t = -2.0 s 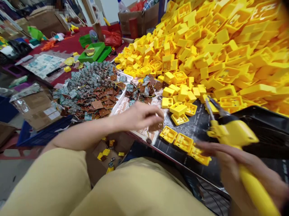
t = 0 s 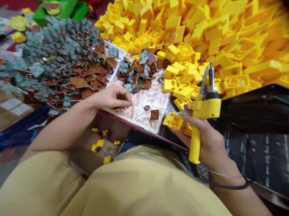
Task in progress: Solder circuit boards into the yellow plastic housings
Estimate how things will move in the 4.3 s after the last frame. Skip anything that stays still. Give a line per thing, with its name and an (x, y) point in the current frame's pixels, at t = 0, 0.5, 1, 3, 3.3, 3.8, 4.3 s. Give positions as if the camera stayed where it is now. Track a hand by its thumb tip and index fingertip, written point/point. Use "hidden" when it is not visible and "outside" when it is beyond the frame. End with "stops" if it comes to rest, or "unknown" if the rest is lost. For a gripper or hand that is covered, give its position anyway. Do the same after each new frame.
yellow soldering gun: (203, 114) (244, 120) (214, 116) (240, 150) (217, 147) (223, 147) (231, 132)
yellow plastic housing: (173, 121) (174, 122) (148, 97) hidden hidden hidden hidden
yellow plastic housing: (187, 128) (187, 128) (171, 114) (166, 121) (166, 122) (166, 122) (169, 122)
yellow plastic housing: (212, 137) (212, 137) (200, 132) (204, 135) stops
left hand: (134, 109)/(130, 107) (176, 128)/(174, 130) (159, 112)/(157, 112) (159, 116)/(160, 117) (158, 115)/(159, 116) (159, 115)/(159, 116) (165, 114)/(161, 115)
right hand: (176, 128)/(181, 117) (200, 137)/(216, 124) (184, 133)/(194, 121) (228, 152)/(249, 138) (213, 153)/(219, 156) (228, 155)/(225, 154) (201, 141)/(203, 131)

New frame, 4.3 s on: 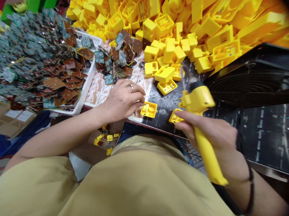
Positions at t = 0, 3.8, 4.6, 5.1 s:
yellow soldering gun: (200, 111) (184, 103) (194, 123) (203, 142)
yellow plastic housing: (176, 116) (162, 112) (155, 111) (155, 111)
brown circuit board with wires: hidden (121, 62) (136, 87) (138, 87)
left hand: (143, 101)/(141, 103) (123, 43)/(121, 51) (146, 109)/(145, 111) (143, 110)/(145, 111)
right hand: (174, 124)/(173, 114) (161, 122)/(165, 110) unknown

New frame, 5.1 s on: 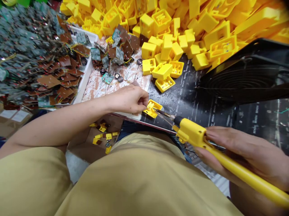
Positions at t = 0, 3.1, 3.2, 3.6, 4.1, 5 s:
yellow soldering gun: (200, 138) (193, 139) (193, 139) (190, 135) (193, 121) (199, 97)
yellow plastic housing: (153, 109) (152, 110) (152, 110) (153, 110) (153, 111) (150, 122)
yellow plastic housing: (165, 83) (165, 83) (165, 83) (165, 83) (165, 83) (173, 109)
left hand: (141, 108)/(143, 109) (146, 104)/(146, 105) (146, 104)/(146, 105) (146, 104)/(147, 106) (145, 104)/(147, 106) (153, 127)/(160, 119)
right hand: (197, 148)/(200, 135) (190, 144)/(192, 142) (190, 144)/(190, 143) (192, 144)/(194, 146) unknown

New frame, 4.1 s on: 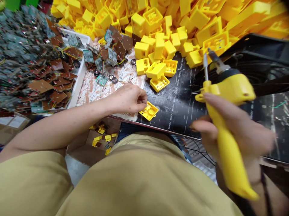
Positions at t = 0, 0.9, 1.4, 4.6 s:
yellow soldering gun: (188, 120) (193, 96) (173, 97) (197, 133)
yellow plastic housing: (149, 111) (146, 123) hidden hidden
yellow plastic housing: (159, 83) (168, 109) (158, 109) (150, 110)
left hand: (141, 105)/(142, 107) (149, 128)/(155, 119) (126, 94)/(125, 87) (142, 103)/(142, 106)

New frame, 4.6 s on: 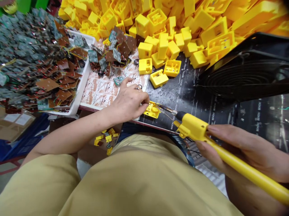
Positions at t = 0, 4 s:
yellow soldering gun: (200, 132) (221, 98)
left hand: (145, 103)/(145, 106) (154, 74)/(152, 80)
right hand: (193, 143)/(201, 132) (190, 115)/(188, 109)

